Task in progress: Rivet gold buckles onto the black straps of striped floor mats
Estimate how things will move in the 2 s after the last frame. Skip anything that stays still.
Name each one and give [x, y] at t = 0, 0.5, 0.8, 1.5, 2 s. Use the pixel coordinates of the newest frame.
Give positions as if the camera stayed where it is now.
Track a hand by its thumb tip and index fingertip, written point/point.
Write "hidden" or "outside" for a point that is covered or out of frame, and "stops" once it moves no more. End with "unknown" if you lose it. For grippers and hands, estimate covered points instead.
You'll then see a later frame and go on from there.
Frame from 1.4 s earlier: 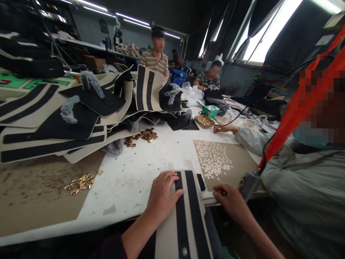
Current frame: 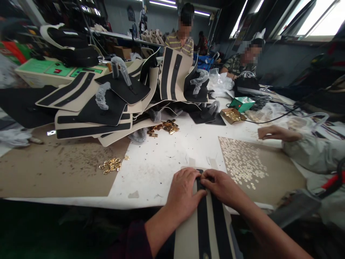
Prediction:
gray electric screwdriver with orange tether: [296, 207] [296, 207] [283, 193] [246, 157] [238, 157]
right hand: [204, 180]/[205, 185] [236, 194]/[233, 189] unknown

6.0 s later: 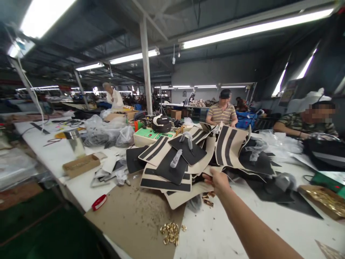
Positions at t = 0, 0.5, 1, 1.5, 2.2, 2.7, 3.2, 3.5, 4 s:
beige striped mat with black reverse and wrapped handle: [197, 176] [234, 176] hidden outside outside outside outside outside outside
gold buckle: hidden hidden hidden hidden [194, 227] outside outside outside hidden
right hand: [210, 165]/[210, 168] [253, 175]/[251, 177] unknown

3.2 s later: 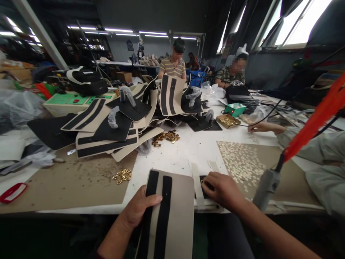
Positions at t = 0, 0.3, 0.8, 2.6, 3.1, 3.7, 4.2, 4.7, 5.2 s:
beige striped mat with black reverse and wrapped handle: [168, 218] [168, 217] [167, 214] [229, 248] [219, 229] [214, 219] [210, 212] [208, 211] [210, 209]
left hand: [163, 199]/[170, 192] [163, 199]/[170, 194] [162, 199]/[169, 193] outside/[226, 254] [216, 214]/[214, 212] [202, 182]/[202, 185] [201, 180]/[202, 179] [198, 181]/[196, 169] [203, 184]/[205, 177]
right hand: [205, 182]/[208, 188] [204, 183]/[209, 190] [204, 184]/[202, 186] unknown

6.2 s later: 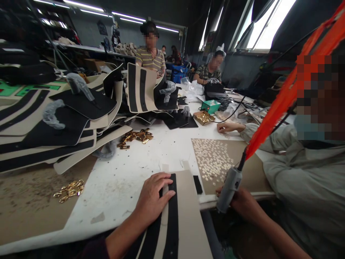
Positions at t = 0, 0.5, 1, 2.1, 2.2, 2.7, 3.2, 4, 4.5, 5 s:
beige striped mat with black reverse and wrapped handle: [175, 219] [175, 219] [175, 217] [171, 225] [171, 227] [175, 224] [175, 226] [173, 220] stops
gray electric screwdriver with orange tether: [229, 189] [229, 189] [229, 189] [229, 189] [229, 189] [229, 189] [230, 187] [190, 159] [195, 161] [199, 168]
left hand: [171, 191]/[172, 183] [172, 199]/[172, 188] [172, 198]/[171, 189] [172, 196]/[171, 187] [172, 196]/[172, 186] [173, 197]/[172, 187] [175, 198]/[174, 186] [176, 198]/[174, 186] [176, 197]/[174, 187] [176, 194]/[174, 186]
right hand: [224, 197]/[218, 194] [227, 203]/[221, 198] [202, 197]/[203, 194] [173, 185]/[174, 190] [174, 186]/[174, 190] [197, 196]/[199, 193] [217, 186]/[219, 194] [167, 167]/[173, 173] [168, 170]/[174, 177] [167, 175]/[172, 180]

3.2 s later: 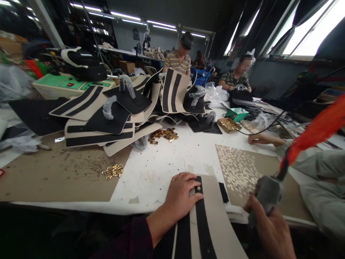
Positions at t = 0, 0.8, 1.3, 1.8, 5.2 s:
beige striped mat with black reverse and wrapped handle: [203, 223] [202, 217] [201, 216] [201, 217] hidden
gray electric screwdriver with orange tether: [265, 199] [229, 163] [234, 165] [239, 173] [279, 214]
right hand: [250, 195]/[249, 204] [203, 165]/[207, 172] [203, 169]/[208, 175] [203, 173]/[206, 179] [180, 174]/[178, 175]

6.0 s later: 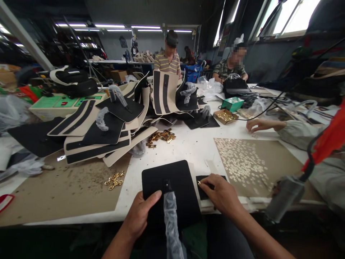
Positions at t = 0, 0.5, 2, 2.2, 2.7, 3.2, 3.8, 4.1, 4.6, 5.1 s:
beige striped mat with black reverse and wrapped handle: [170, 209] [170, 210] [172, 235] outside [220, 256] [207, 222] [204, 215] [204, 212] [207, 217] [207, 210]
left hand: [162, 190]/[163, 179] [161, 193]/[164, 180] [165, 241]/[171, 227] unknown
right hand: [203, 183]/[201, 187] [205, 186]/[202, 179] outside/[196, 216] outside/[180, 255] [227, 254]/[214, 252] [209, 185]/[205, 184] [206, 184]/[209, 176] [206, 184]/[208, 177] [207, 185]/[207, 176] [252, 198]/[248, 188]

